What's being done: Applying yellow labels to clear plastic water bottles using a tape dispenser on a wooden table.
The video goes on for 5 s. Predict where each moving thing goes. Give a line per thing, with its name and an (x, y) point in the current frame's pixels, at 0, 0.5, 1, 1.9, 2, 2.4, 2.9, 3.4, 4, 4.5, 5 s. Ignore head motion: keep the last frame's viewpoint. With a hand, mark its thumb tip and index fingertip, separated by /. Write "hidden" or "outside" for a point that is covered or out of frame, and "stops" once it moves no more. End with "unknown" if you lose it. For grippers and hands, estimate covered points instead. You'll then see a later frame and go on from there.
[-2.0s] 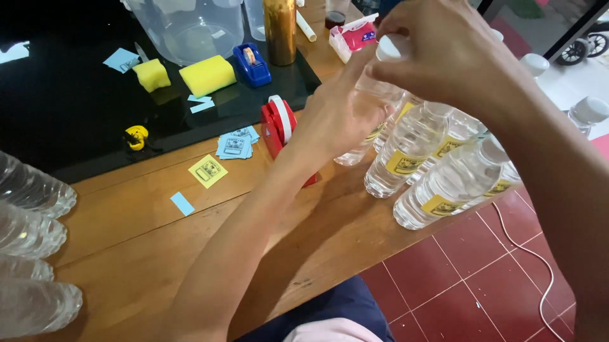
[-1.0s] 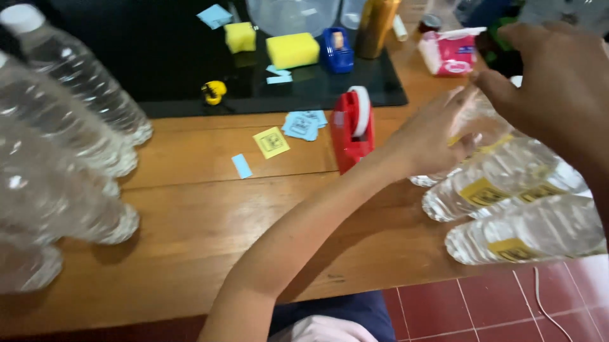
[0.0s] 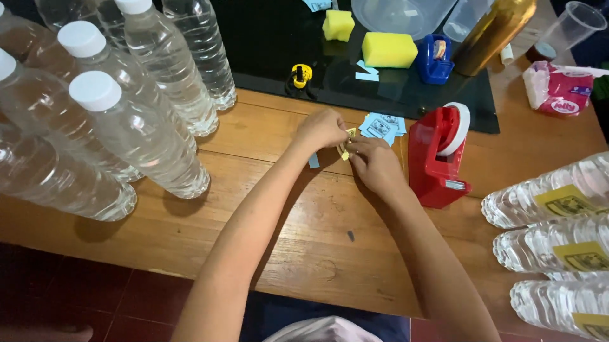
yellow printed paper label: (347, 143) (351, 196) (349, 207) stops
strip of clear tape: hidden hidden hidden (464, 216) (457, 218) (446, 222) (423, 234) (397, 238) (359, 226) (346, 215) (346, 209)
left hand: (342, 135)/(342, 139) (338, 192)/(339, 179) (351, 240)/(351, 218) (424, 221)/(425, 209) (436, 215)/(436, 206) (456, 202)/(441, 208) (436, 222)/(432, 213) (359, 207)/(378, 202) (330, 208)/(329, 193) (324, 207)/(317, 189) (329, 204)/(330, 200)
right hand: (349, 155)/(346, 146) (361, 196)/(367, 166) (391, 187)/(397, 170) (462, 231)/(456, 235) (456, 234)/(453, 236) (446, 238)/(444, 233) (430, 247)/(426, 240) (409, 256)/(419, 211) (383, 242)/(386, 209) (373, 220)/(372, 192) (362, 215)/(373, 193)

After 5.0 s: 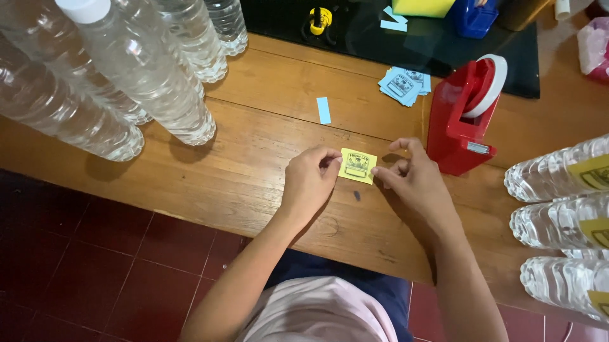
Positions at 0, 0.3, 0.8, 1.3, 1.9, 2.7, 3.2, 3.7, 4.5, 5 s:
yellow printed paper label: (357, 165) (358, 166) (362, 160) (276, 149) (78, 21) (414, 40) (417, 103) (379, 139) (378, 128) (380, 126)
clear water bottle with white cap: (145, 76) (145, 76) (145, 76) (145, 76) (128, 54) (395, 84) (410, 90) (393, 95) stops
left hand: (339, 161)/(341, 157) (339, 162)/(341, 159) (340, 161)/(342, 155) (219, 165)/(217, 162) (148, 94)/(39, 67) (394, 124)/(361, 77) (377, 141)/(373, 101) (347, 134)/(350, 131) (355, 112)/(356, 108) (358, 111)/(356, 109)
right hand: (373, 173)/(387, 151) (373, 174)/(387, 153) (370, 174)/(388, 152) (302, 151)/(302, 130) (46, 32)/outside (393, 43)/outside (476, 99)/(548, 46) (401, 152)/(433, 106) (397, 131)/(410, 93) (397, 129)/(409, 97)

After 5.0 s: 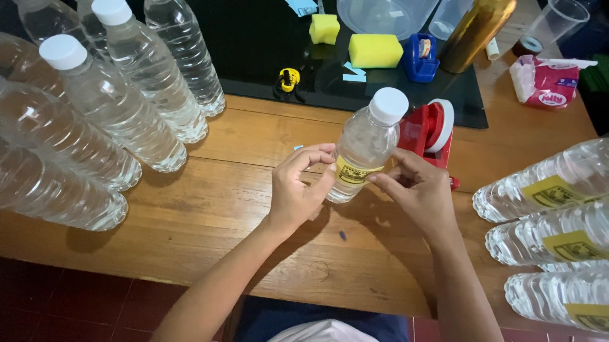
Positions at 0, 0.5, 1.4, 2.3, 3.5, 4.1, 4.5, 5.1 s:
yellow printed paper label: (356, 172) (354, 173) (353, 173) (354, 173) (357, 176) (358, 167) (362, 142) (373, 156)
left hand: (333, 165)/(332, 163) (324, 154)/(318, 138) (367, 198)/(379, 203) (369, 196)/(375, 205) (353, 188)/(323, 127) (376, 179)/(355, 121) (351, 125)/(347, 113) (357, 136)/(362, 121)
right hand: (371, 176)/(377, 147) (371, 180)/(378, 145) (396, 207)/(407, 196) (392, 201)/(392, 191) (388, 178)/(387, 178) (392, 153)/(382, 142) (394, 126)/(360, 113) (381, 139)/(365, 128)

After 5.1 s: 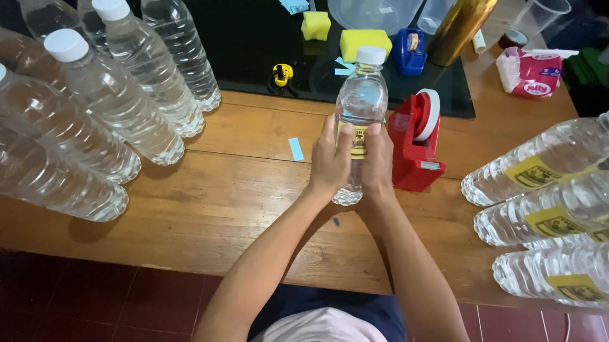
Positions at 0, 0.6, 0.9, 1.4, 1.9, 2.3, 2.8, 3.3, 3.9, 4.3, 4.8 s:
yellow printed paper label: (359, 140) (360, 137) (357, 137) (356, 132) (354, 135) (347, 131) (354, 132) (351, 129) (351, 140) (353, 145) (351, 157)
left hand: (341, 119)/(349, 108) (349, 121)/(350, 106) (344, 124)/(346, 105) (350, 124)/(347, 105) (331, 126)/(342, 105) (345, 130)/(320, 94) (325, 129)/(334, 99) (329, 132)/(329, 99) (353, 137)/(341, 111) (326, 135)/(342, 113) (350, 146)/(346, 120)
right hand: (364, 122)/(351, 114) (387, 129)/(340, 116) (381, 124)/(340, 114) (383, 125)/(348, 115) (375, 125)/(349, 114) (371, 128)/(350, 117) (381, 124)/(357, 114) (353, 133)/(349, 114) (378, 136)/(352, 117) (377, 142)/(351, 119) (376, 150)/(351, 122)

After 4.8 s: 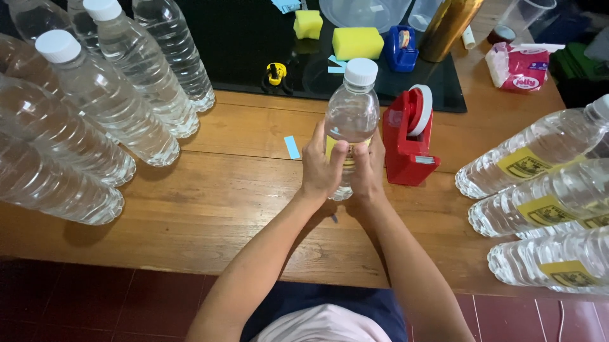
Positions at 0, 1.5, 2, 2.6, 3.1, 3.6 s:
yellow printed paper label: (348, 152) (385, 175) (466, 142) (557, 104) (537, 118) (523, 121)
clear water bottle with white cap: (350, 129) (388, 149) (475, 119) (567, 88) (550, 105) (543, 107)
left hand: (347, 141)/(343, 115) (392, 166)/(392, 99) unknown
right hand: (373, 144)/(348, 117) (394, 121)/(414, 77) unknown

